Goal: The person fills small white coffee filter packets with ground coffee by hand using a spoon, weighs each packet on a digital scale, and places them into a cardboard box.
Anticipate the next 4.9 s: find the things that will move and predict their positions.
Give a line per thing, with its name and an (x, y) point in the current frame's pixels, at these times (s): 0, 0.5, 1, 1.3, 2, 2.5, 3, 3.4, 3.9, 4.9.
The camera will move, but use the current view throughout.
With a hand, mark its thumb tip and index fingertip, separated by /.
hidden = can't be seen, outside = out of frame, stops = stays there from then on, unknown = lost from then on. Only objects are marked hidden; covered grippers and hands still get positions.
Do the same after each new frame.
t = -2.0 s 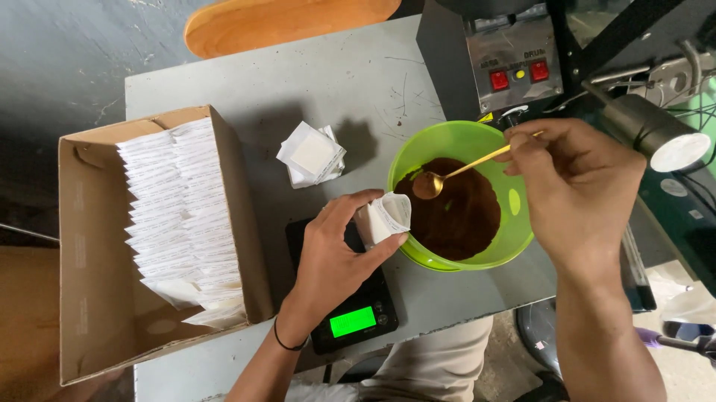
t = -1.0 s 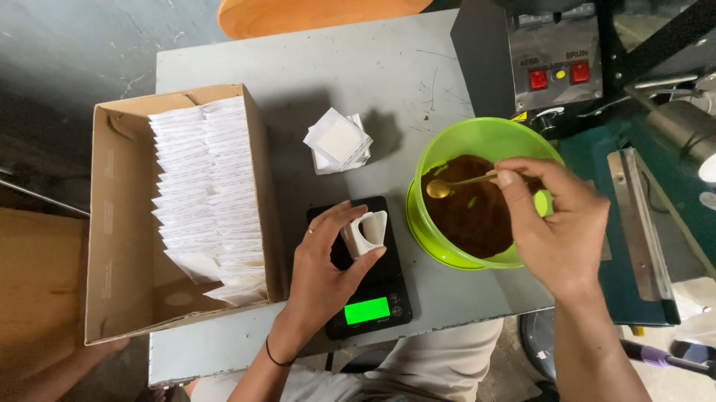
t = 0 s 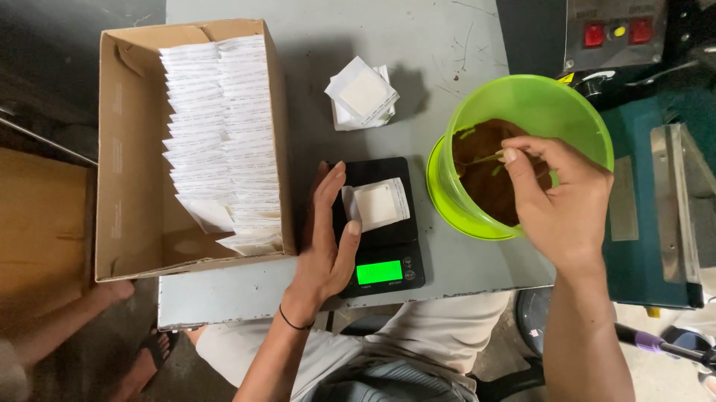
gold long-handled spoon: (486, 160) (485, 158) (508, 148) (545, 133) (469, 183) (503, 162) (519, 138) (496, 152) (485, 158) (509, 145)
white coffee filter packet: (377, 204) (377, 204) (390, 198) (409, 184) (435, 183) (428, 179) (393, 184) (387, 197) stops
left hand: (352, 224)/(343, 175) (387, 232)/(365, 174) (371, 216)/(381, 170) (405, 209)/(401, 160) (426, 199)/(430, 161) (425, 199)/(421, 156) (391, 208)/(383, 168) (382, 215)/(381, 179) (362, 222)/(361, 177) (376, 217)/(375, 167)
right hand: (513, 151)/(508, 144) (512, 152)/(507, 145) (543, 147)/(540, 135) (582, 138)/(582, 128) (487, 179)/(480, 178) (567, 144)/(559, 142) (542, 147)/(536, 136) (522, 153)/(514, 143) (513, 156)/(506, 148) (537, 153)/(535, 143)

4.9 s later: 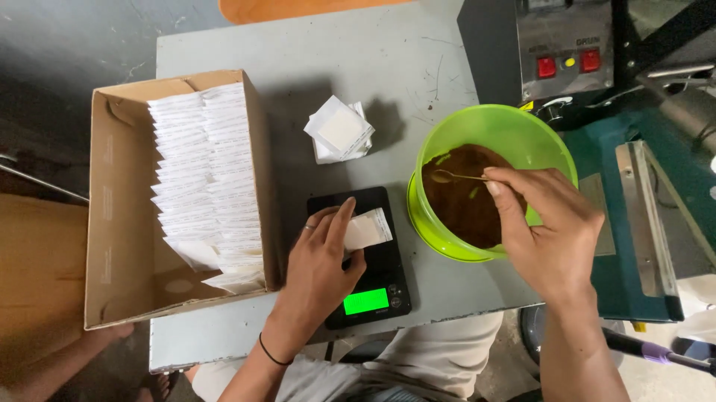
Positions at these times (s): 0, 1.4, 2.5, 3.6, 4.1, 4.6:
gold long-handled spoon: (468, 178) (452, 201) (451, 190) (453, 185) (486, 173) (428, 212)
white coffee filter packet: (366, 230) (389, 219) (357, 230) (363, 225) (379, 196) (407, 204)
left hand: (355, 247)/(350, 201) (386, 236)/(375, 203) (363, 251)/(330, 203) (361, 247)/(345, 195) (378, 221)/(362, 177) (401, 223)/(393, 191)
right hand: (493, 184)/(490, 175) (493, 191)/(487, 184) (473, 182)/(468, 182) (476, 186)/(472, 179) (527, 183)/(524, 173) (439, 220)/(434, 219)

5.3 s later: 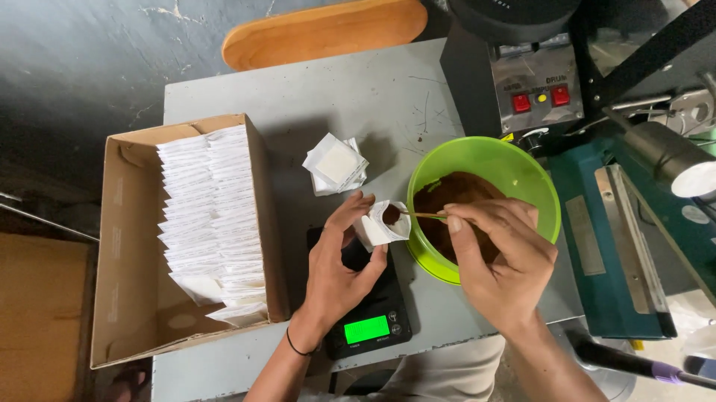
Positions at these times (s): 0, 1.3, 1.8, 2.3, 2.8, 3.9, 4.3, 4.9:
gold long-handled spoon: (427, 216) (446, 212) (441, 218) (445, 216) (471, 201) (436, 222) (457, 204) (446, 222)
white coffee filter packet: (383, 223) (362, 252) (358, 254) (358, 254) (376, 244) (380, 235) (362, 246) (357, 249)
left hand: (382, 245)/(369, 211) (357, 278)/(346, 231) (333, 275)/(324, 237) (360, 279)/(343, 231) (374, 268)/(361, 230) (379, 255)/(366, 225) (358, 267)/(349, 234) (343, 275)/(330, 233)
right hand: (453, 214)/(449, 212) (467, 208)/(461, 207) (462, 216)/(459, 203) (467, 212)/(464, 203) (502, 213)/(503, 204) (469, 217)/(471, 209) (479, 206)/(473, 199) (458, 218)/(454, 216)

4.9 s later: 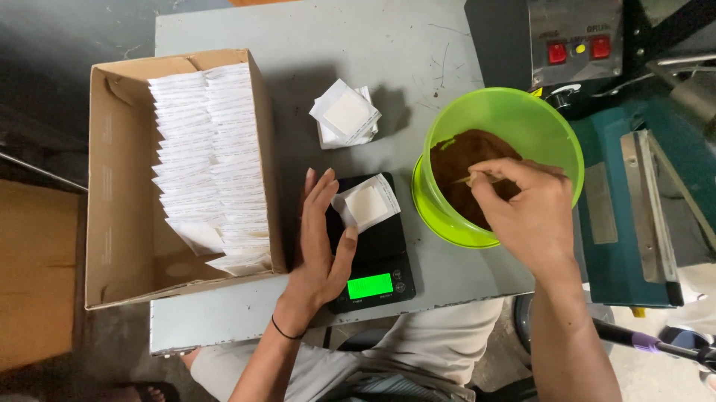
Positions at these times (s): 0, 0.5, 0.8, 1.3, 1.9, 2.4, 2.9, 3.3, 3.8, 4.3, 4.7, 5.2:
gold long-handled spoon: (464, 180) (464, 190) (463, 208) (480, 218) stops
white coffee filter packet: (367, 203) (367, 203) (371, 204) (370, 199) (362, 202) (353, 201) (358, 197) (354, 209) (174, 205) (191, 240) (206, 240) (218, 241)
left hand: (352, 229)/(340, 185) (364, 226)/(348, 184) (371, 225)/(355, 185) (366, 216)/(355, 184) (368, 216)/(358, 194) (374, 214)/(357, 193) (369, 207)/(367, 195) (351, 219)/(359, 197) (162, 230)/(128, 224) (168, 256)/(161, 253) (184, 256)/(172, 242) (175, 238)/(172, 208)
right hand: (478, 176)/(473, 173) (473, 191)/(468, 192) (466, 203)/(495, 241) (425, 220)/(433, 238) (376, 200)/(387, 194) (364, 186)/(356, 150) (366, 184)/(356, 159) (355, 197)/(352, 163) (178, 211)/(189, 203) (200, 242)/(198, 239) (229, 238)/(222, 238) (196, 205)/(193, 205)

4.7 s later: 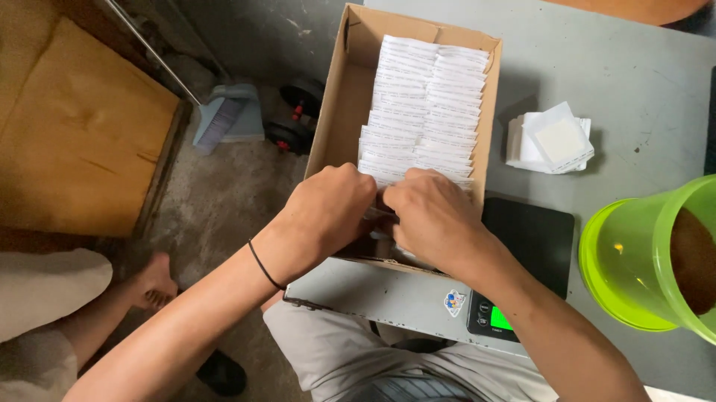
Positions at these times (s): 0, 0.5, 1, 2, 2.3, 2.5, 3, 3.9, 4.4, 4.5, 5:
white coffee filter packet: (559, 137) (559, 137) (559, 137) (559, 137) (557, 134) (550, 135) (568, 138) (583, 196) (561, 192) (554, 202) (547, 203)
left hand: (362, 223)/(354, 205) (354, 201)/(377, 175) (374, 194)/(393, 181) (498, 163)/(478, 159) (538, 147)/(550, 132) (538, 150)/(559, 130) (564, 156)/(582, 129) (643, 253)/(645, 232) (595, 221)/(591, 226) (594, 216)/(592, 222) (600, 230)/(596, 226)
right hand: (408, 222)/(406, 221) (448, 194)/(451, 194) (449, 219)/(460, 213) (539, 186)/(551, 228) (571, 189)/(595, 144) (558, 185)/(582, 146) (619, 164)/(619, 150) (620, 217)/(630, 234) (615, 238)/(610, 239) (630, 232)/(626, 214) (629, 242)/(616, 219)

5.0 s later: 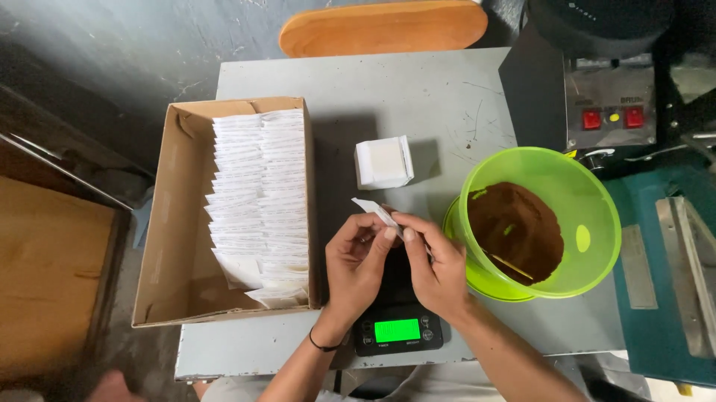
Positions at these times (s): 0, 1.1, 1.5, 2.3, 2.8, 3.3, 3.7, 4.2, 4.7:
white coffee filter packet: (378, 214) (377, 222) (376, 222) (380, 218) (388, 215) (385, 218) (381, 226) stops
left hand: (392, 227)/(391, 224) (396, 240)/(392, 235) (396, 240)/(391, 236) (390, 235)/(391, 222) (391, 239)/(391, 223) (385, 236)/(384, 227) (394, 239)/(392, 228) (401, 244)/(395, 235) (398, 244)/(393, 240)
right hand: (412, 230)/(394, 215) (411, 242)/(396, 223) (412, 242)/(396, 224) (406, 239)/(404, 228) (403, 238)/(400, 227) (392, 233)/(384, 227) (402, 235)/(393, 224) stops

